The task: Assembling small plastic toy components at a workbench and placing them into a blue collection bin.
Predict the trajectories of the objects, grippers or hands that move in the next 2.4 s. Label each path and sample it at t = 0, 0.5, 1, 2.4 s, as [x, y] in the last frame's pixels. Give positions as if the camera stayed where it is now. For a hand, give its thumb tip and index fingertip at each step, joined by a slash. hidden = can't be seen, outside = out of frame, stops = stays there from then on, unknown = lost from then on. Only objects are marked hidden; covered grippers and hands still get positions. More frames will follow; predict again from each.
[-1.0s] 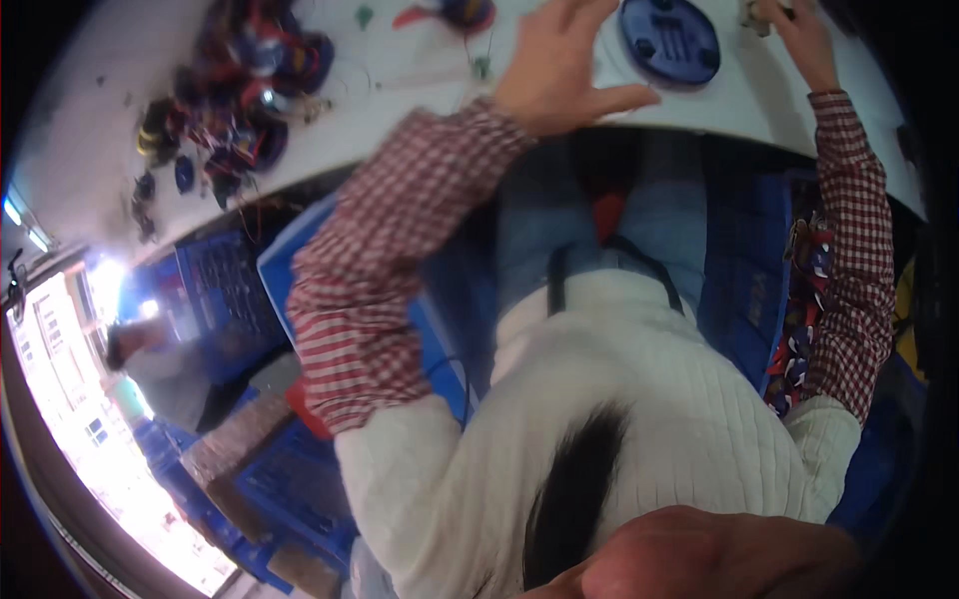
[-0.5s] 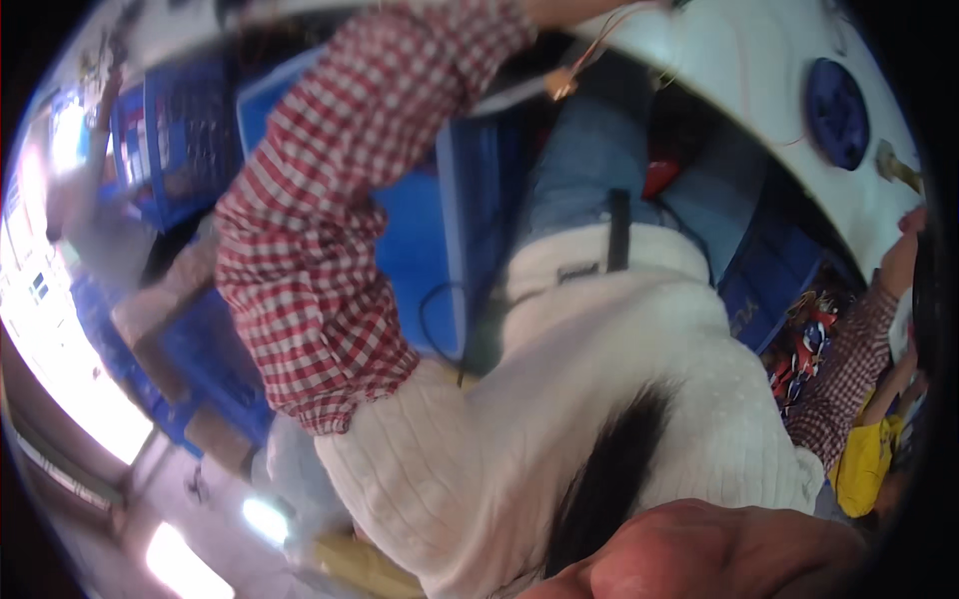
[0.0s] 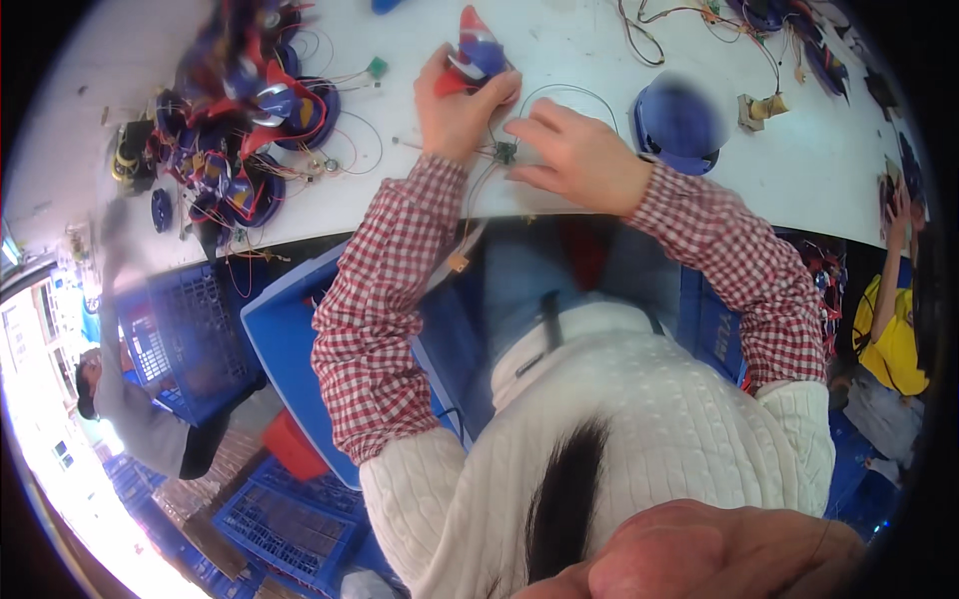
red and blue winged toy with wires: [477, 60] [500, 116] [619, 112] [331, 357]
round dark blue plastic base: [677, 124] [677, 124] [645, 148] hidden
left hand: [515, 86]/[486, 62] [512, 130]/[506, 102] [619, 149]/[587, 109] [340, 355]/[345, 347]
right hand: [523, 163]/[507, 136] [589, 146]/[585, 141] [649, 116]/[652, 95] [471, 360]/[459, 342]

